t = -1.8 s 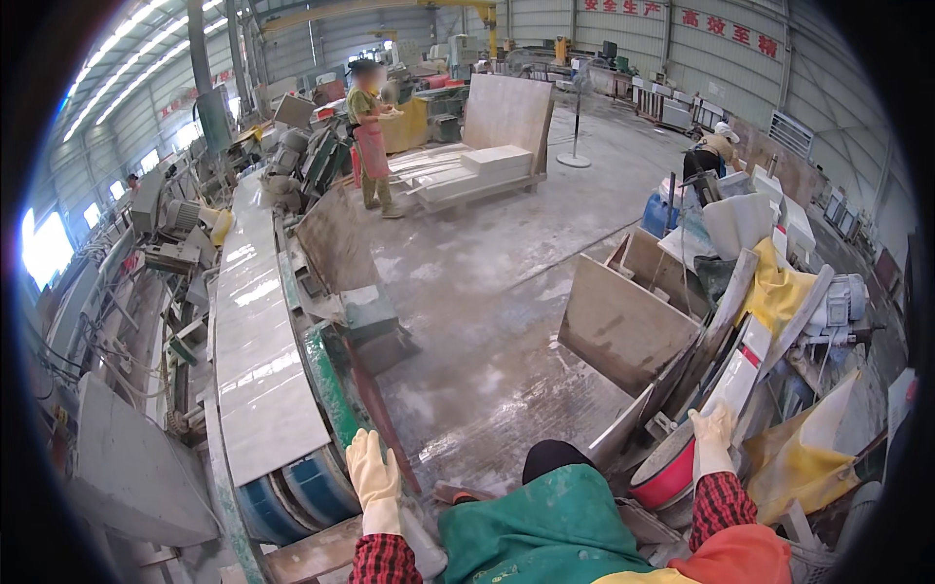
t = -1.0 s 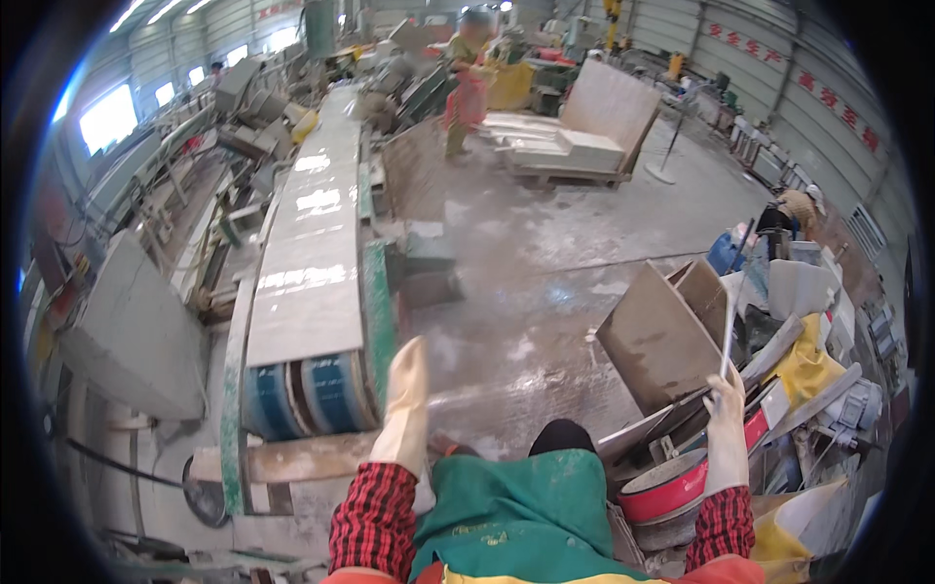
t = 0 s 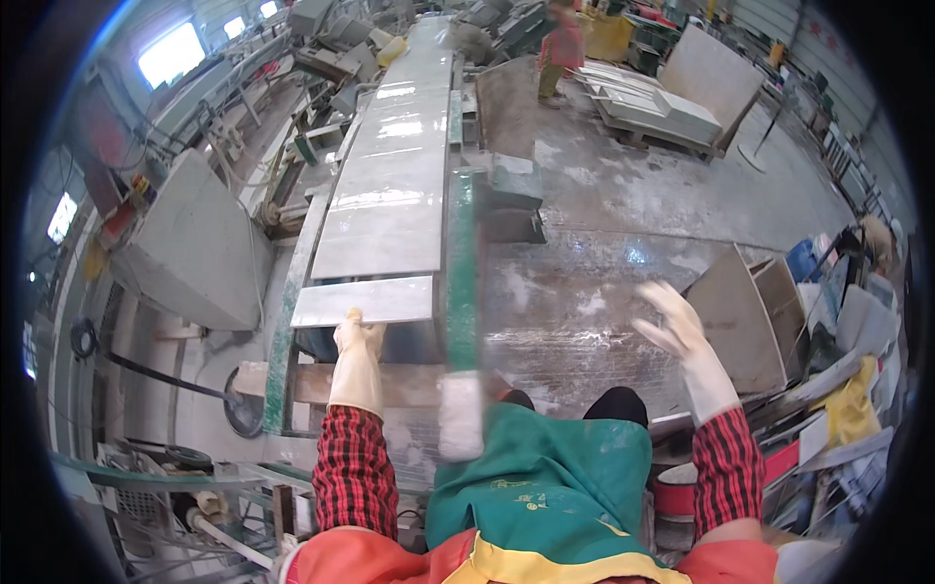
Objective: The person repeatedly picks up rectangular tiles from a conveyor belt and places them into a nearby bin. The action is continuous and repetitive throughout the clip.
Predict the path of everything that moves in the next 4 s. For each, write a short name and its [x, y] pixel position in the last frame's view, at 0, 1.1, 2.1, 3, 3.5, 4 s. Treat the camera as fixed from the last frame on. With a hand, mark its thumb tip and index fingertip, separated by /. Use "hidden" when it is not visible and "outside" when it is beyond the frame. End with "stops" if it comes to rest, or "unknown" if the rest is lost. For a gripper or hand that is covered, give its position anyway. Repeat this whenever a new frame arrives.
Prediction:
left hand: [356, 304]/[362, 301] [356, 296]/[363, 295] [353, 302]/[366, 300] [479, 318]/[466, 286] stops
right hand: [640, 327]/[646, 294] [754, 480]/[764, 480] [744, 481]/[755, 477] [763, 448]/[769, 450] [773, 449]/[783, 449] [778, 445]/[777, 452]

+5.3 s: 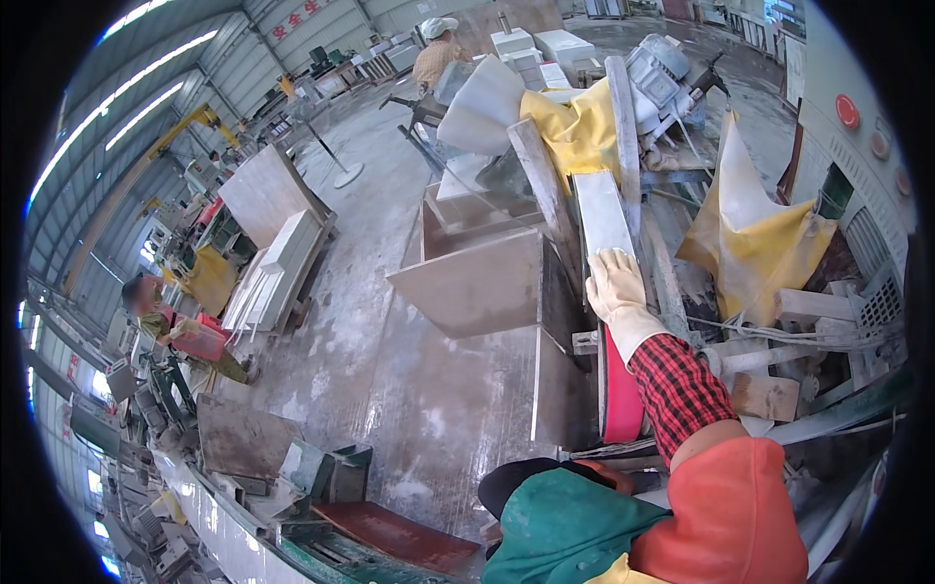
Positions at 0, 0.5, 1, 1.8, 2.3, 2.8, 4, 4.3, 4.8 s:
white rectangular tile: [605, 222] [605, 222] [605, 222] [605, 222] [613, 275] [591, 252] outside stops
right hand: [595, 279]/[598, 262] [596, 284]/[598, 267] [595, 286]/[598, 272] [600, 291]/[617, 266] [600, 330]/[631, 289] [593, 300]/[607, 257] [419, 469]/[387, 454] [525, 346]/[512, 321] [578, 323]/[567, 301]

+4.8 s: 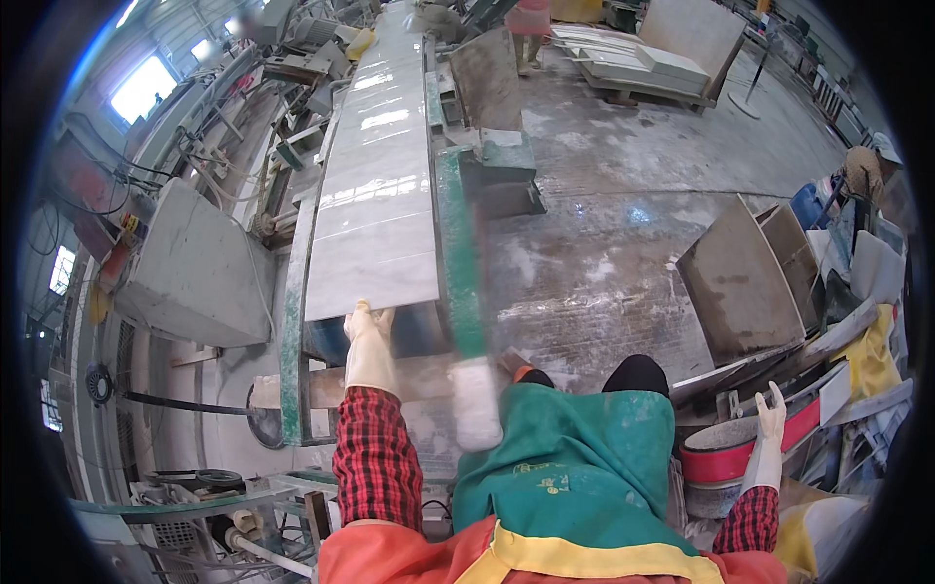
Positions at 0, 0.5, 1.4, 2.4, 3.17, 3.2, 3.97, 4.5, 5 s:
left hand: [362, 299]/[359, 297] [368, 295]/[368, 296] [354, 308]/[350, 308] [486, 314]/[472, 279] [488, 318]/[477, 283] [487, 319]/[476, 284] [492, 317]/[479, 284] stops
right hand: [758, 396]/[770, 381] [754, 393]/[765, 378] [785, 407]/[801, 395] [804, 411]/[813, 412] [804, 401]/[810, 408] [803, 400]/[811, 408] [797, 402]/[810, 408] [800, 402]/[807, 411] [798, 406]/[803, 415]

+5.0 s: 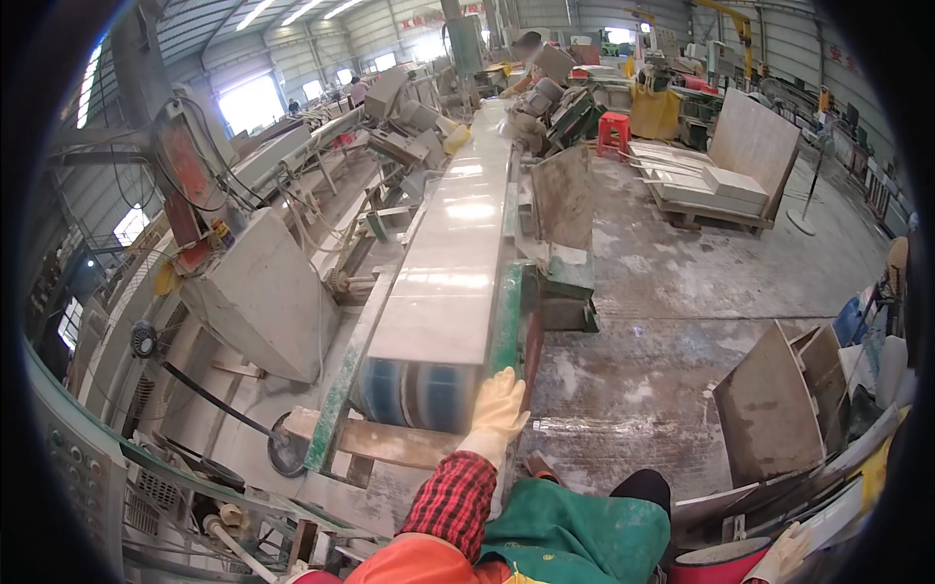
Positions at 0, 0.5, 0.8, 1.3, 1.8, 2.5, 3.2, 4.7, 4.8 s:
white rectangular tile: [833, 517] [833, 517] [833, 517] [833, 517] [833, 517] [833, 517] [833, 517] [600, 350] [567, 354]
left hand: [527, 410]/[521, 382] [522, 413]/[516, 384] [526, 409]/[520, 381] [518, 394]/[518, 378] [524, 382]/[526, 379] [552, 389]/[542, 370] [537, 396]/[529, 372] [576, 376]/[582, 366] [556, 372]/[563, 361]
right hand: [799, 523]/[803, 532] [795, 523]/[808, 527] [793, 529]/[806, 534] [788, 538]/[802, 540] [788, 534]/[803, 536] [655, 509]/[678, 497] [762, 529]/[780, 519] [645, 418]/[642, 368] [605, 409]/[586, 372]

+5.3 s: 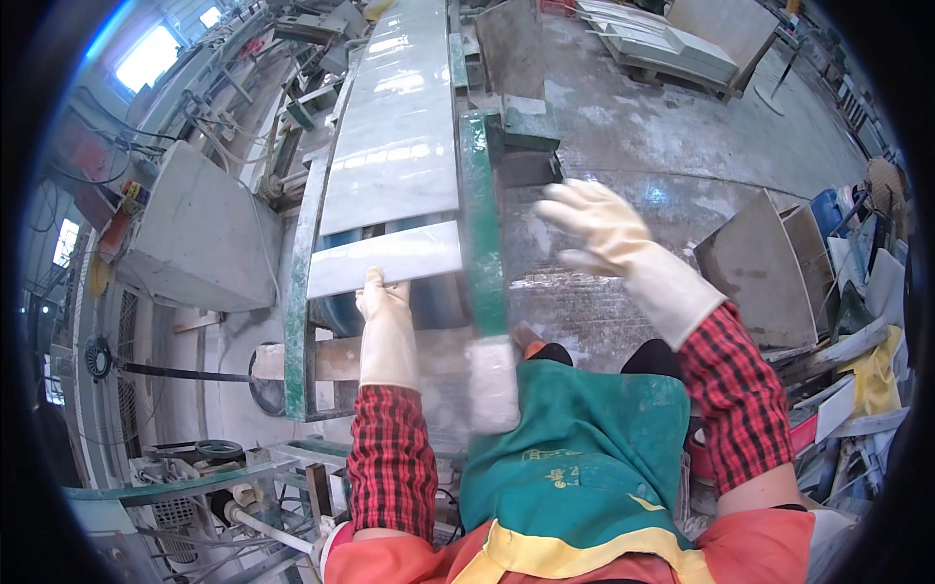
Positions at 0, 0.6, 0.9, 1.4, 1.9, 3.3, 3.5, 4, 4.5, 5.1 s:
white rectangular tile: [386, 258] [387, 242] [388, 240] [386, 247] hidden hidden hidden hidden hidden hidden
left hand: [376, 264]/[369, 258] [377, 247]/[368, 248] [378, 242]/[369, 242] [375, 238]/[385, 255] [402, 227]/[409, 217] [539, 250]/[543, 234] [539, 249]/[543, 233] [535, 251]/[538, 237] [519, 243]/[520, 229] [503, 237]/[503, 229]
right hand: [576, 253]/[551, 207] [749, 346]/[762, 320] unknown

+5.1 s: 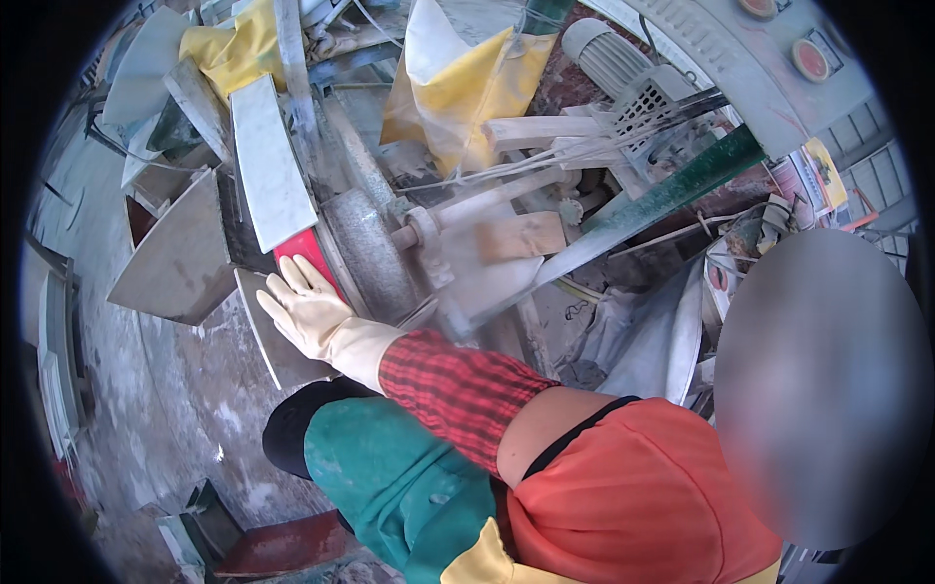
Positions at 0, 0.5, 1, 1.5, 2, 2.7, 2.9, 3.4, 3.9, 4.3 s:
white rectangular tile: [272, 165] [272, 165] [261, 154] [287, 173] [149, 530] outside outside stops
left hand: outside outside outside outside [219, 575]/[209, 560] outside outside outside stops
right hand: [279, 318]/[264, 289] [294, 334]/[273, 307] [284, 239]/[295, 179] [245, 180]/[257, 157] [186, 495]/[148, 502] [204, 458]/[168, 465] [223, 269]/[193, 252] [268, 216]/[248, 193] [275, 221]/[251, 198] [276, 238]/[251, 213]

